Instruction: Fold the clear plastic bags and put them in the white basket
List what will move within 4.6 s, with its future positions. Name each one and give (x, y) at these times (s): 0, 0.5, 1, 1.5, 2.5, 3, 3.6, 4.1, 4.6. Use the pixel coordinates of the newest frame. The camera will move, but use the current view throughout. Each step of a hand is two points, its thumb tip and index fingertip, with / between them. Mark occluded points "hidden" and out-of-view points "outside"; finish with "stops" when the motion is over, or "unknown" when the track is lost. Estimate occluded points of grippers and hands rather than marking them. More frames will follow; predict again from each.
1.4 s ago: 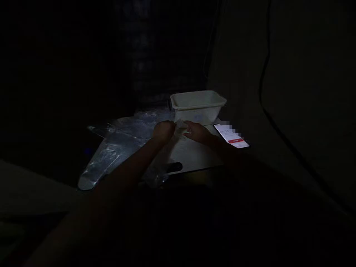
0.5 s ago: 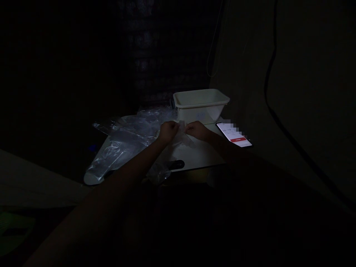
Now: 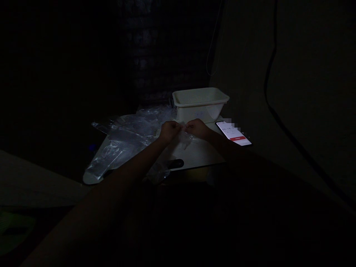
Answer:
clear plastic bag: (185, 136) (186, 132) (188, 132) (187, 133) (186, 140) (185, 144) (192, 146) stops
left hand: (181, 127)/(180, 130) (173, 124)/(173, 128) (176, 123)/(174, 130) (174, 122)/(172, 131) (175, 123)/(171, 133) (174, 125)/(172, 137) (178, 138)/(180, 134) (183, 133)/(184, 139) (181, 134)/(175, 137)
right hand: (185, 130)/(186, 133) (197, 124)/(196, 127) (194, 125)/(197, 127) (198, 122)/(199, 125) (192, 129)/(189, 130) (194, 137)/(191, 137) (203, 129)/(201, 130) (202, 130)/(201, 132) (207, 128)/(211, 127)

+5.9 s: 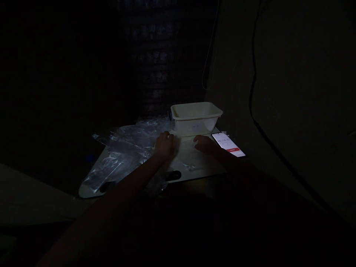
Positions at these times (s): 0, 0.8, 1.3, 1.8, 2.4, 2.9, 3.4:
left hand: (172, 147)/(174, 140) (194, 166)/(183, 149) unknown
right hand: (198, 146)/(194, 142) (206, 144)/(207, 143) (201, 148)/(202, 148) (189, 142)/(191, 146) (193, 136)/(191, 133) (204, 146)/(204, 144) (200, 144)/(204, 144)

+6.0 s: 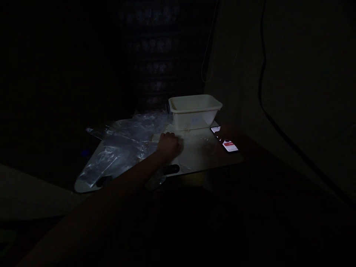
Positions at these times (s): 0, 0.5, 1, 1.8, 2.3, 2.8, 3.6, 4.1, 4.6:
clear plastic bag: (196, 146) (197, 144) (196, 143) (196, 143) (195, 145) (191, 145) stops
left hand: (181, 146)/(176, 145) (200, 165)/(200, 152) (202, 165)/(201, 158) (204, 167)/(206, 156) (196, 154)/(191, 153) (184, 145)/(181, 142) (173, 138)/(172, 132) (173, 134)/(174, 138) unknown

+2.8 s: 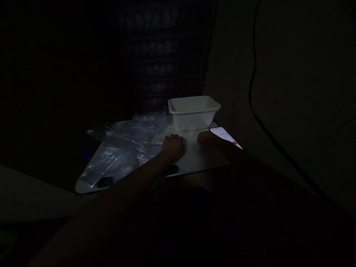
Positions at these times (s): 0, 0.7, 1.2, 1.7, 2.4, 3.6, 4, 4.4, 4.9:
left hand: (183, 146)/(180, 143) (172, 139)/(172, 133) (172, 135)/(173, 139) unknown
right hand: (201, 141)/(199, 144) (198, 144)/(196, 144) (198, 144)/(196, 144) (200, 141)/(198, 143) (201, 140)/(199, 142) (207, 141)/(204, 143) (208, 140)/(204, 141) (210, 140)/(205, 140) (203, 145)/(197, 137)

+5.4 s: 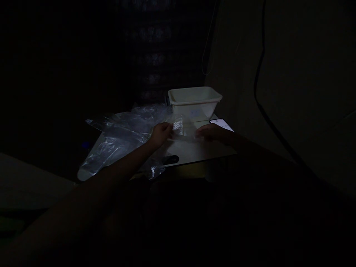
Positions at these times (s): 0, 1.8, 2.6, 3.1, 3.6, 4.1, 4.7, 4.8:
clear plastic bag: (184, 131) (188, 133) stops
left hand: (174, 124)/(173, 133) (175, 133)/(175, 136) (175, 142)/(177, 143) (176, 140)/(176, 136) (176, 143)/(178, 137) (176, 142)/(177, 136) (175, 143)/(176, 136) (175, 145)/(176, 135)

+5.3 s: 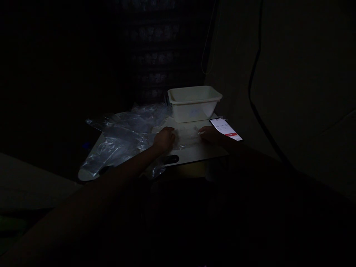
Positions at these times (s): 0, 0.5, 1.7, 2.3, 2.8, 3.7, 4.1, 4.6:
left hand: (174, 136)/(174, 129) (182, 145)/(178, 135) (184, 146)/(176, 135) (185, 145)/(176, 135) (190, 140)/(185, 132) (190, 142)/(182, 133) unknown

